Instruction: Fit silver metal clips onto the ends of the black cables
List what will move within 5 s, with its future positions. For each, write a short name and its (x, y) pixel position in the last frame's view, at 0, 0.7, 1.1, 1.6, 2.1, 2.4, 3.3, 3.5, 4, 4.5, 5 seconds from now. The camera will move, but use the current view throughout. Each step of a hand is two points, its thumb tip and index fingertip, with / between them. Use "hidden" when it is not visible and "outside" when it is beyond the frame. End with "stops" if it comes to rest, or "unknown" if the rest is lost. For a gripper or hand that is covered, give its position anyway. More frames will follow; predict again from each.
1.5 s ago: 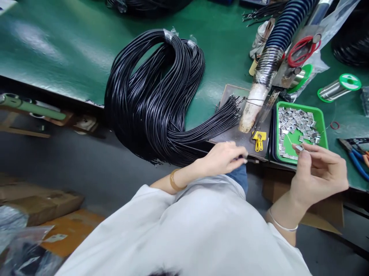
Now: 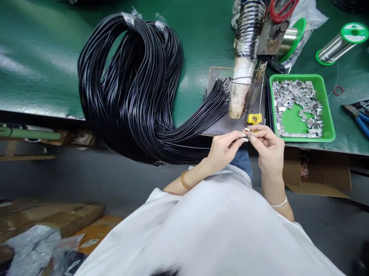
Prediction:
black cable with white end: (242, 136) (236, 130) (236, 129) (236, 125) (236, 126) (237, 128) (239, 136) (238, 138) (237, 138) (237, 132) (237, 127)
silver metal clip: (247, 132) (247, 131) (245, 128) (245, 124) (245, 125) (245, 127) hidden hidden hidden hidden hidden
silver metal clip: hidden hidden hidden hidden hidden hidden (279, 132) (250, 138) (241, 144) (247, 134) (247, 128)
left hand: (245, 140)/(246, 141) (244, 133)/(242, 134) (245, 130)/(243, 132) (243, 127)/(243, 129) (243, 129)/(244, 128) (243, 130)/(244, 130) (245, 139)/(242, 144) (244, 141)/(242, 143) (242, 147)/(239, 146) (247, 135)/(244, 138) (245, 130)/(242, 134)
right hand: (250, 137)/(249, 138) (253, 139)/(253, 138) (248, 139)/(248, 140) (249, 134)/(249, 133) (249, 132)/(248, 132) (249, 132)/(250, 132) (273, 137)/(275, 133) (250, 144)/(250, 136) (245, 144)/(246, 145) (250, 135)/(250, 133) (252, 136)/(253, 134)

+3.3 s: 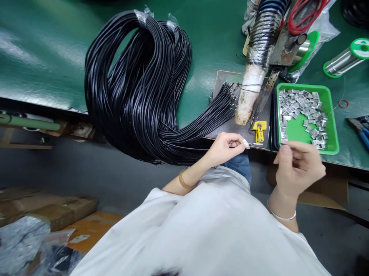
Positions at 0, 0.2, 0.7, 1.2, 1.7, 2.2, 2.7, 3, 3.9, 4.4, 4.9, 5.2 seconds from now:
black cable with white end: (243, 143) (242, 144) (241, 145) (242, 139) (241, 134) (241, 130) (240, 131) (240, 132) (240, 131) (240, 132) (243, 158) hidden
silver metal clip: (284, 143) (254, 146) (244, 151) (251, 141) (252, 135) (251, 131) (251, 133) (250, 135) (248, 133) (249, 135) (248, 159) hidden
left hand: (248, 146)/(245, 150) (248, 148)/(245, 149) (245, 154)/(243, 152) (251, 143)/(248, 145) (250, 137)/(246, 140) (251, 132)/(246, 136) (251, 134)/(245, 137) (250, 134)/(245, 138) (250, 135)/(246, 137) (248, 137)/(246, 138) (247, 156)/(243, 157) (226, 125)/(227, 122)
right hand: (278, 147)/(280, 142) (254, 151)/(254, 143) (249, 151)/(250, 152) (254, 142)/(254, 140) (256, 143)/(257, 142) (253, 139)/(253, 138) (252, 145)/(253, 146) (251, 147)/(252, 148) (259, 143)/(264, 133) (263, 147)/(263, 146) (322, 152)/(319, 154) (309, 127)/(313, 126)

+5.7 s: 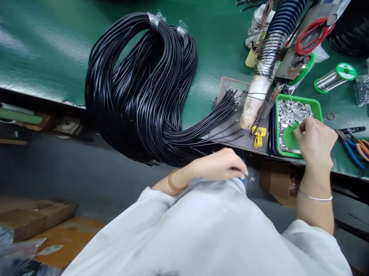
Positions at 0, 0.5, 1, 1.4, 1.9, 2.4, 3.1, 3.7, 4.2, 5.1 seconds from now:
black cable with white end: (243, 176) (243, 143) (244, 144) (247, 147) (246, 144) (244, 138) (244, 135) (245, 137) stops
silver metal clip: hidden (284, 150) (251, 144) (252, 143) (258, 139) (253, 140) (254, 135) (254, 136) hidden hidden
left hand: (244, 174)/(246, 178) (249, 146)/(248, 147) (256, 150)/(250, 150) (252, 150)/(251, 151) (253, 147)/(249, 149) (252, 141)/(249, 143) (252, 139)/(251, 139) (251, 140)/(251, 140) (250, 146)/(249, 146) (249, 141)/(250, 140)
right hand: (297, 129)/(302, 130) (285, 147)/(293, 152) (255, 148)/(254, 147) (256, 151)/(254, 148) (264, 149)/(261, 146) (255, 148)/(258, 148) (254, 144)/(255, 142) (254, 143)/(255, 142) (260, 144)/(261, 143) (256, 144)/(256, 143)

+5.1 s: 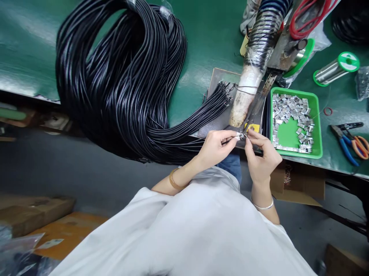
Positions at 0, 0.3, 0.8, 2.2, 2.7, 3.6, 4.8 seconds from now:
black cable with white end: hidden hidden hidden hidden hidden (227, 131) (234, 138)
left hand: (240, 139)/(241, 138) (238, 139)/(241, 138) (239, 140)/(242, 140) (239, 136)/(241, 136) (238, 138)/(239, 139) (227, 135)/(227, 136) (241, 142)/(236, 142)
right hand: (247, 142)/(247, 141) (245, 142)/(247, 141) (246, 146)/(249, 147) (245, 142)/(247, 142) (246, 144)/(248, 146) (286, 122)/(289, 123) (251, 146)/(252, 145)

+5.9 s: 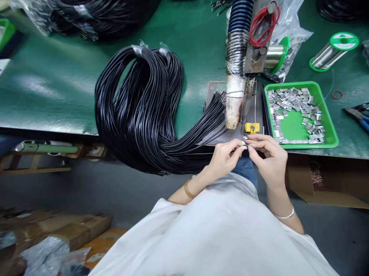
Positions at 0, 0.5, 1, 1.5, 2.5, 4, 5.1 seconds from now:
black cable with white end: (240, 146) (236, 141) (235, 137) (235, 133) (235, 136) (236, 140) (236, 135)
silver metal clip: (246, 140) (243, 142) (242, 137) (244, 132) (244, 134) hidden hidden
silver metal clip: hidden hidden hidden hidden hidden (255, 148) (244, 135)
left hand: (245, 147)/(245, 150) (244, 143)/(240, 144) (243, 140)/(241, 141) (241, 136)/(240, 138) (241, 139)/(242, 139) (245, 143)/(241, 145) (244, 137)/(240, 141)
right hand: (249, 148)/(248, 147) (252, 151)/(250, 150) (247, 148)/(248, 149) (247, 142)/(247, 142) (246, 141)/(246, 140) (288, 195)/(291, 187) (247, 145)/(247, 146)

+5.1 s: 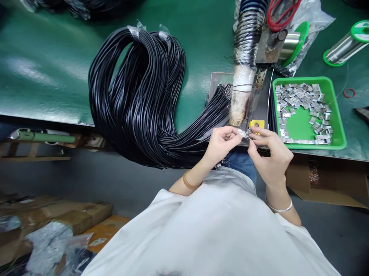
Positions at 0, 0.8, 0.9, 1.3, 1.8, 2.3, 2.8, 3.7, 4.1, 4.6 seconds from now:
black cable with white end: (239, 133) (242, 152) hidden hidden hidden hidden hidden hidden hidden hidden
silver metal clip: (248, 133) (248, 153) hidden hidden hidden hidden hidden hidden hidden hidden
black cable with white end: hidden hidden (231, 131) (237, 139) (237, 138) (239, 138) (241, 144) (238, 137) (238, 135) (238, 133)
silver metal clip: hidden hidden hidden (290, 115) (298, 127) (250, 138) (247, 141) (253, 136) (250, 136) (248, 133)
left hand: (248, 135)/(243, 139) (239, 145)/(238, 143) (233, 134)/(232, 132) (240, 144)/(240, 143) (244, 142)/(242, 141) (249, 143)/(244, 144) (249, 151)/(248, 151) (246, 142)/(243, 141) (246, 139)/(245, 139) (246, 138)/(245, 139)
right hand: (250, 143)/(251, 145) (303, 122)/(308, 121) (301, 114)/(307, 114) (293, 113)/(297, 114) (299, 125)/(306, 127) (254, 142)/(253, 142) (250, 146)/(249, 145) (259, 146)/(255, 143) (253, 145)/(254, 144) (250, 143)/(252, 141)

